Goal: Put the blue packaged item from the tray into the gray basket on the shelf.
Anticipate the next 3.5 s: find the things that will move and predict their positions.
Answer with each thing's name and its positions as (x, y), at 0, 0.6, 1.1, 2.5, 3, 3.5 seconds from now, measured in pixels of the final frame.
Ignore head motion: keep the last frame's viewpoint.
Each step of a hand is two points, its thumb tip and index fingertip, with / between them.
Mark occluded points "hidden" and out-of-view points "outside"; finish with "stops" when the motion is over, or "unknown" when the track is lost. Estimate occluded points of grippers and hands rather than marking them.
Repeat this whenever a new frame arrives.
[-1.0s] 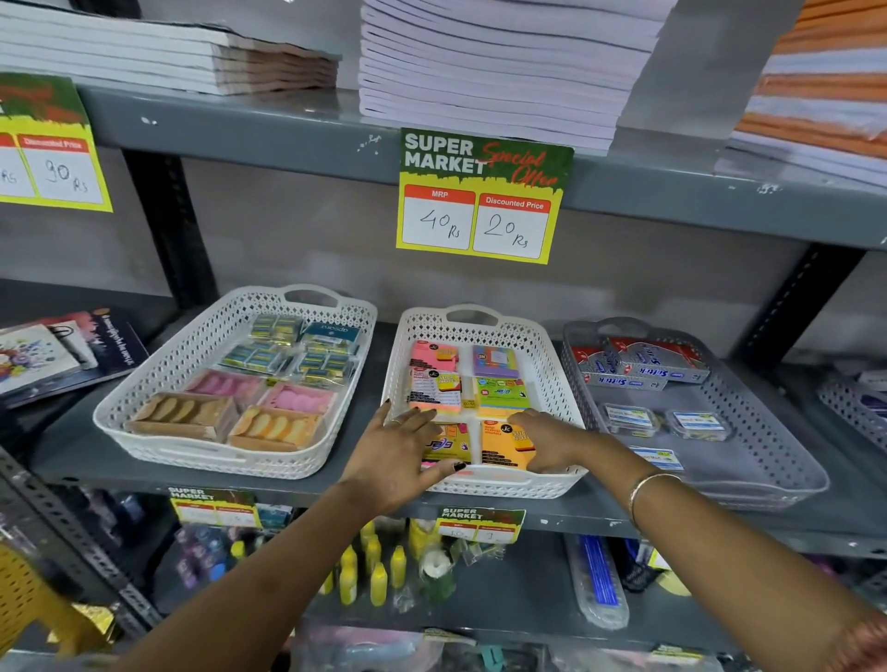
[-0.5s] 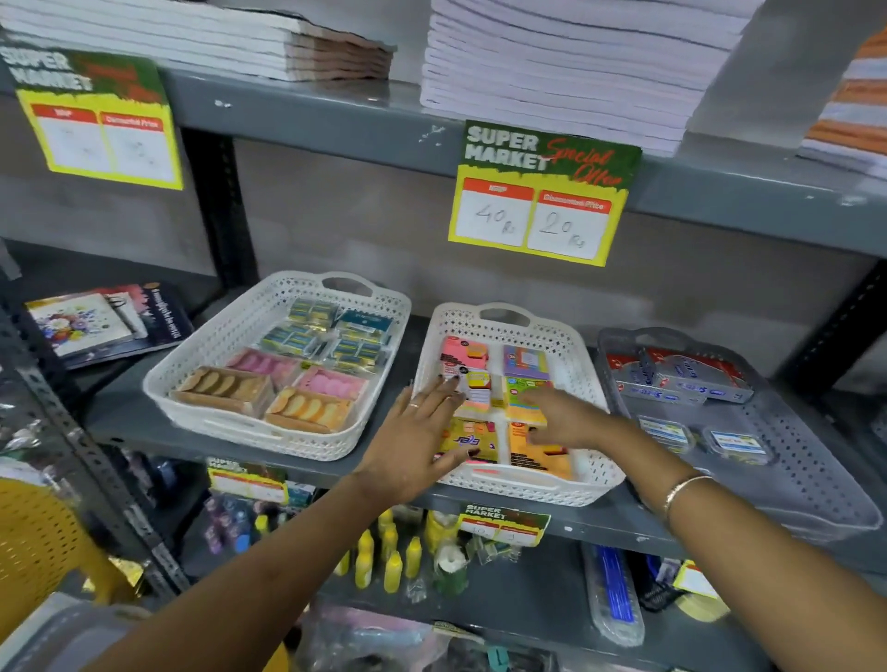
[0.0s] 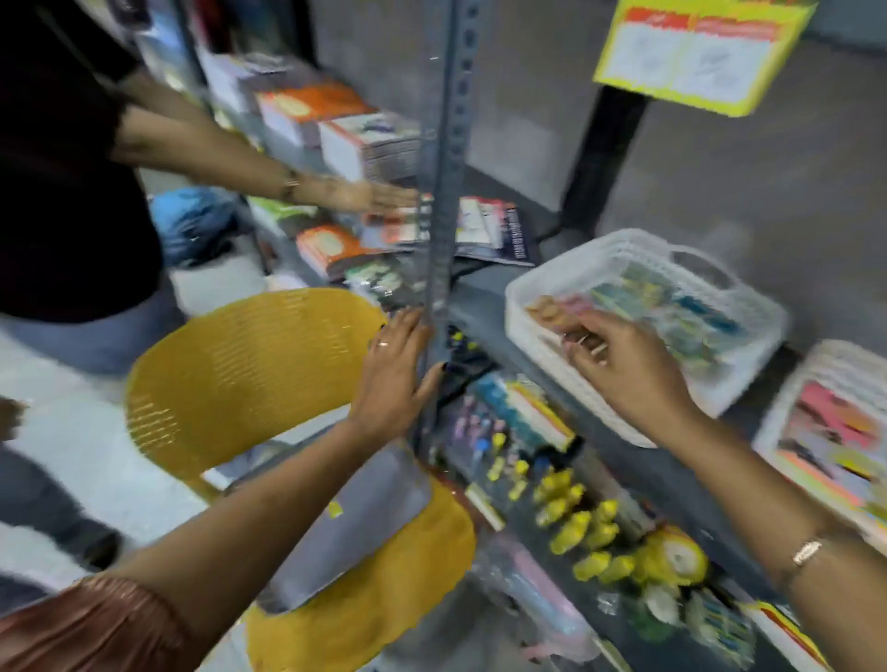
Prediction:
small clear box with blue label: (333, 509) (333, 509) (293, 532) (837, 399) outside outside
left hand: (442, 359)/(430, 328) (271, 527)/(256, 518) (271, 556)/(260, 533) (739, 418)/(720, 352) outside outside
right hand: (567, 345)/(554, 330) (324, 522)/(309, 501) (323, 541)/(308, 525) (863, 438)/(876, 397) outside outside

